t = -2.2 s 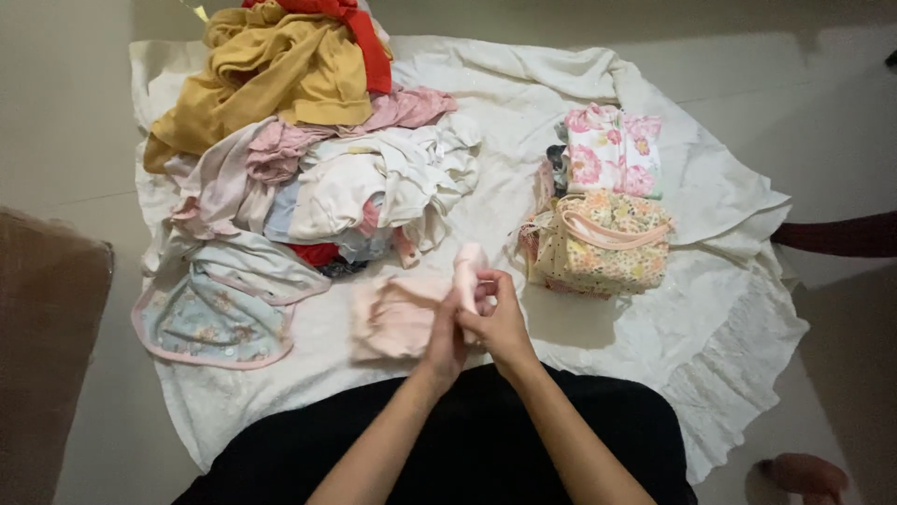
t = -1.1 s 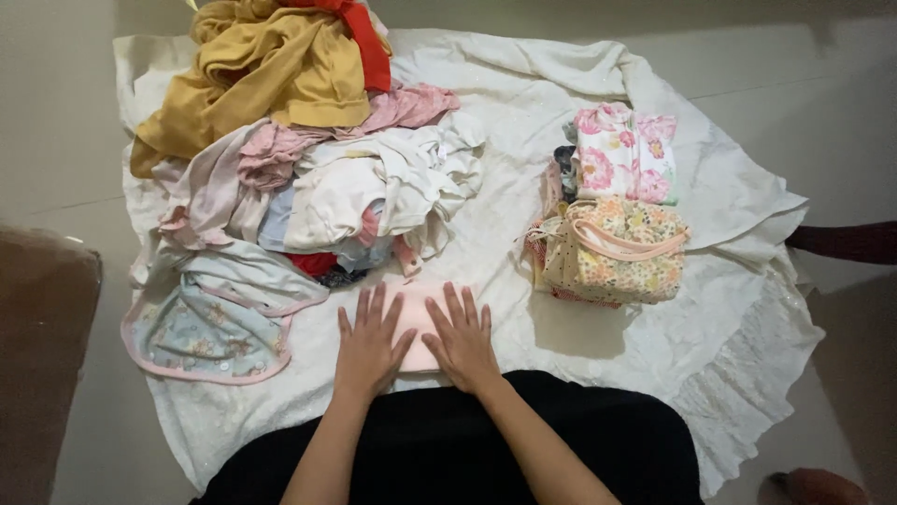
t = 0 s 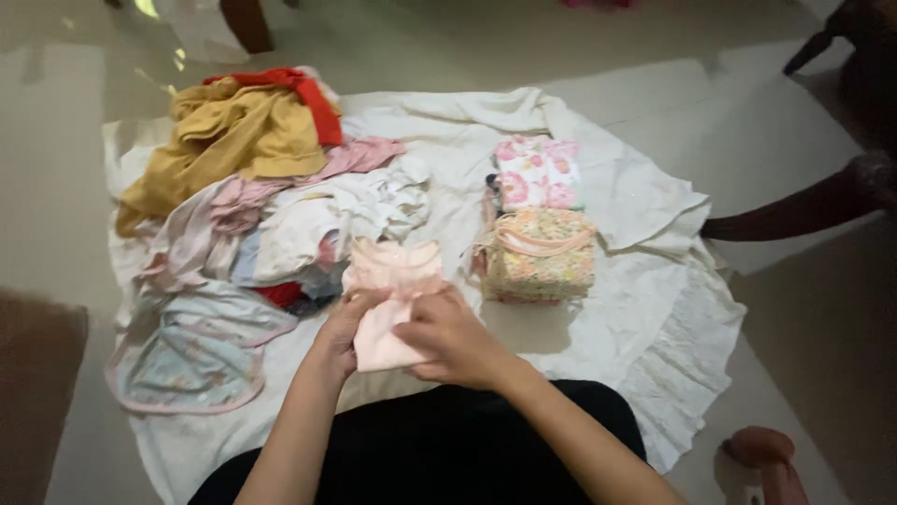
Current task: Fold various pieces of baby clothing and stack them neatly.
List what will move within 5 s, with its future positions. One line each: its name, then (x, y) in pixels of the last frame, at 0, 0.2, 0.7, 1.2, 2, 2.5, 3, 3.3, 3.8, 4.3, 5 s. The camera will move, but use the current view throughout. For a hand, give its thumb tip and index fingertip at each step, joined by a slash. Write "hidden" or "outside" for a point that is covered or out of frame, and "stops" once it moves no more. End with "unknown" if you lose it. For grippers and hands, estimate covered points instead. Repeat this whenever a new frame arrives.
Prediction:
pale pink ruffled baby top: (392, 304) (456, 273) (564, 156) (554, 177) stops
pink patterned baby pants: (178, 241) (178, 241) (178, 241) (178, 241) (178, 241) (178, 241) (178, 241) (178, 241) (261, 248) (293, 233) (290, 249)
left hand: (379, 287)/(392, 290) (431, 258)/(438, 258) (539, 155)/(526, 148) (532, 177)/(519, 170) (554, 193)/(549, 163) (514, 196)/(495, 155) (343, 245)/(311, 215) (251, 238)/(222, 215) (260, 255)/(265, 267) (350, 301)/(347, 294) (221, 200)/(234, 187)
right hand: (413, 369)/(396, 330) (485, 272)/(515, 235) (584, 166)/(589, 138) (572, 185)/(588, 158) (560, 195)/(563, 166) (550, 187)/(572, 157) (425, 186)/(444, 150) (359, 240)/(362, 200) (356, 252)/(360, 210) (318, 238)/(322, 241) (349, 312)/(332, 299)

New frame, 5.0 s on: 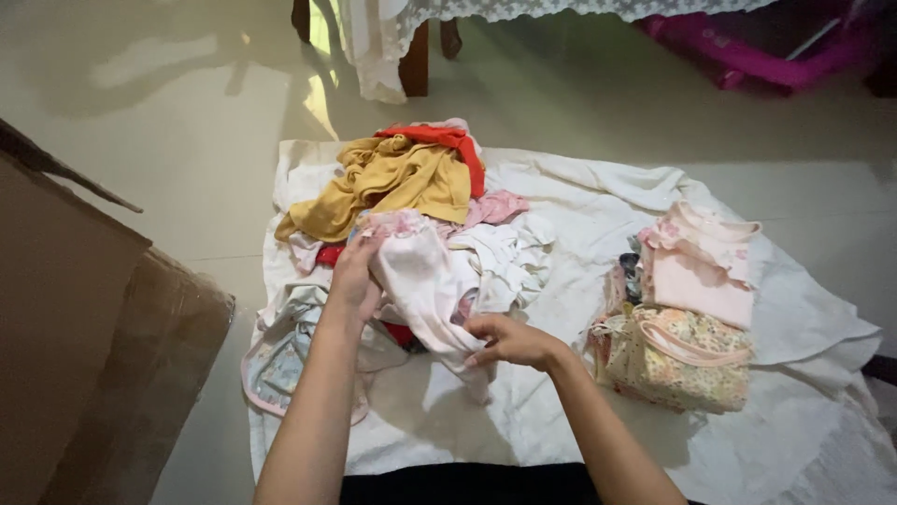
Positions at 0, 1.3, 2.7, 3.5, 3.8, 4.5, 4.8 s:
pink patterned baby pants: (422, 288) (493, 399) (510, 395) (507, 385) (516, 380) (537, 389) (560, 381)
left hand: (377, 233)/(387, 221) (516, 381)/(507, 360) (490, 359)/(493, 353) (491, 353)/(475, 330) (499, 356)/(507, 338) (512, 333)/(532, 331) (506, 395)/(508, 418)
right hand: (470, 364)/(454, 346) (521, 368)/(515, 351) (529, 374)/(522, 344) (517, 378)/(517, 348) (544, 337)/(539, 318) (599, 391)/(553, 338) (623, 364)/(562, 324)

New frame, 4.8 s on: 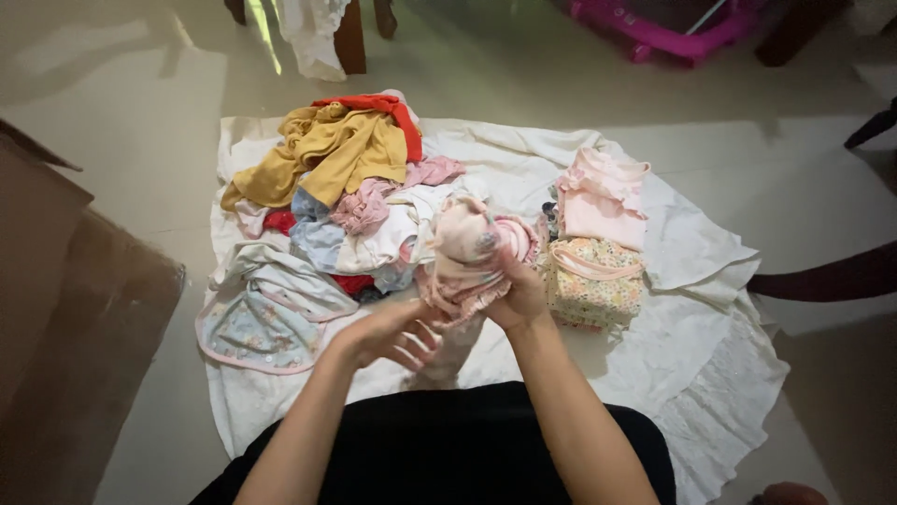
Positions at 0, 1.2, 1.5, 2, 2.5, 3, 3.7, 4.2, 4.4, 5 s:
pink patterned baby pants: (464, 274) (445, 311) (446, 317) (437, 310) (441, 310) (431, 308) (433, 297) (420, 326) (430, 322) (456, 292)
left hand: (431, 306)/(436, 329) (419, 271)/(424, 258) (426, 268)/(440, 269) (397, 252)/(405, 244) (395, 271)/(393, 256) (406, 262)/(395, 253) (409, 271)/(412, 257) (407, 236)/(423, 234) (431, 242)/(440, 250) (412, 233)/(420, 236)
right hand: (508, 250)/(465, 231) (458, 284)/(450, 275) (462, 287)/(453, 278) (439, 284)/(432, 266) (439, 293)/(438, 260) (429, 308)/(424, 257) (447, 284)/(446, 271) (435, 273)/(399, 266) (459, 302)/(412, 277) (455, 282)/(445, 272)

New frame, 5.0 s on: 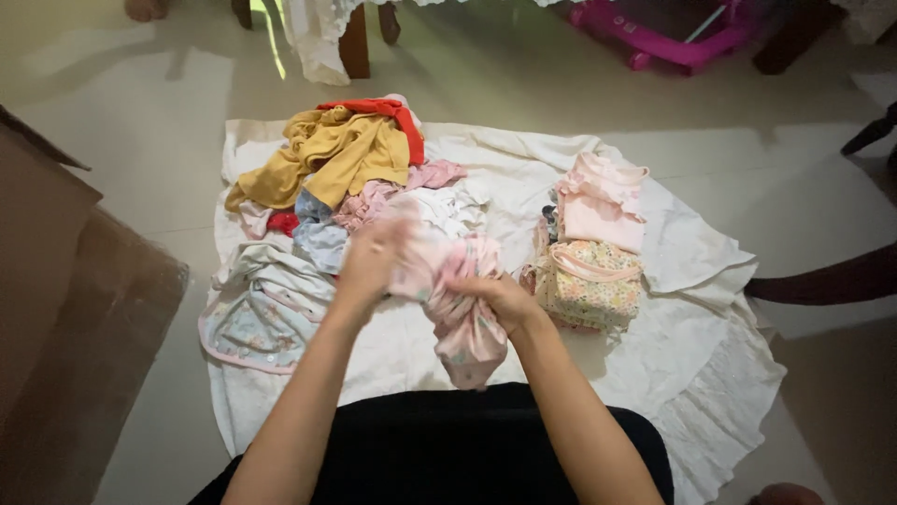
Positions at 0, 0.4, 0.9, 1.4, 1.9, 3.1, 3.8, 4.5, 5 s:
pink patterned baby pants: (455, 292) (411, 256) (442, 279) (445, 286) (421, 286) (429, 241) (433, 271) (447, 254) (452, 235)
left hand: (412, 234)/(420, 237) (253, 192)/(269, 192) (323, 243)/(304, 227) (446, 251)/(450, 234) (387, 240)/(360, 257) (368, 186)/(345, 177) (417, 174)/(399, 163) (434, 193)/(415, 137) (430, 167)/(438, 182)
right hand: (454, 283)/(445, 272) (519, 254)/(517, 244) (503, 233)/(485, 239) (480, 235)/(464, 227) (498, 213)/(487, 213) (531, 185)/(532, 187) (517, 293)/(503, 273) (459, 191)/(429, 166) (495, 173)/(479, 168)

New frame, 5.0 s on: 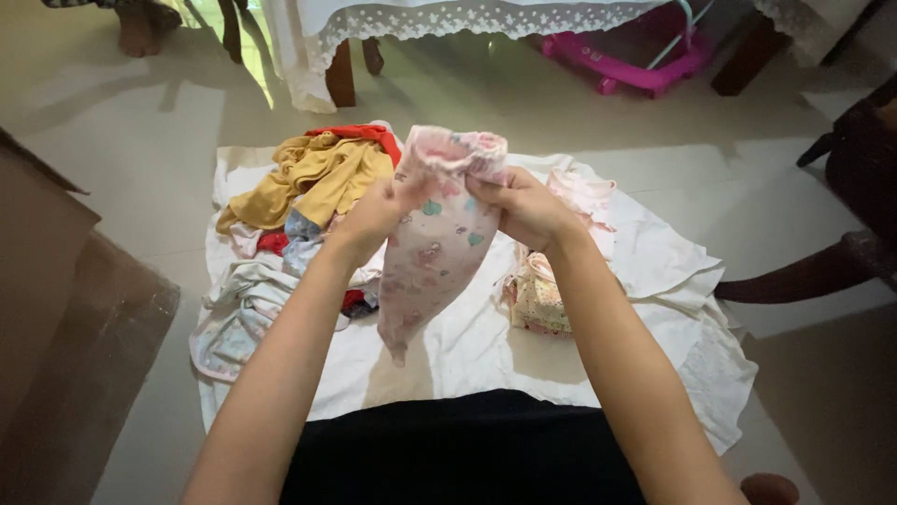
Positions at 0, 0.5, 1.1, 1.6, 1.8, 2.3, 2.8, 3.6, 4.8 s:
pink patterned baby pants: (437, 238) (472, 203) (453, 360) (464, 296) (449, 302) (439, 262) (412, 348) (416, 373) (419, 379)
left hand: (415, 178)/(423, 192) (447, 170)/(454, 164) (425, 436)/(438, 419) (460, 240)/(461, 228) (460, 251)/(439, 238) (382, 365)/(392, 351) (306, 349)/(303, 355) (309, 378)/(305, 373) (327, 368)/(310, 381)
right hand: (474, 182)/(459, 178) (515, 172)/(501, 150) (472, 422)/(457, 411) (545, 308)/(481, 279) (493, 229)/(488, 215) (485, 170)/(475, 175) (518, 328)/(513, 314) (411, 379)/(414, 374) (472, 374)/(488, 345)

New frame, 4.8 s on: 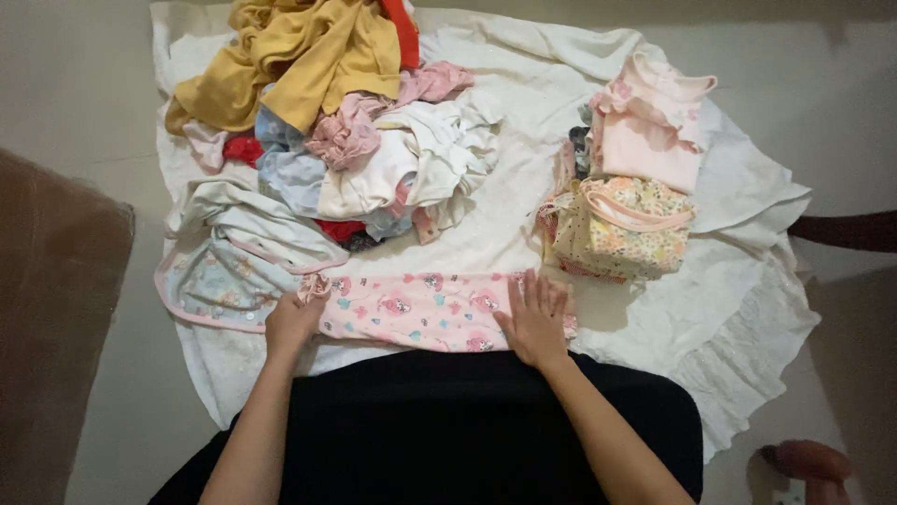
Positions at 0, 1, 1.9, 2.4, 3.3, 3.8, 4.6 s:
pink patterned baby pants: (435, 310) (481, 306) (512, 300) (507, 297) (492, 303) (496, 317) (589, 300)
left hand: (326, 298)/(308, 308) (394, 304)/(372, 305) (498, 310)/(503, 291) (472, 308)/(458, 309) (503, 324)/(504, 288) (497, 294)/(489, 298) (563, 284)/(557, 290)
right hand: (497, 307)/(517, 272) (435, 329)/(423, 295) (508, 306)/(533, 289) (498, 314)/(500, 293) (503, 307)/(515, 318) (515, 304)/(509, 304) (607, 291)/(601, 281)

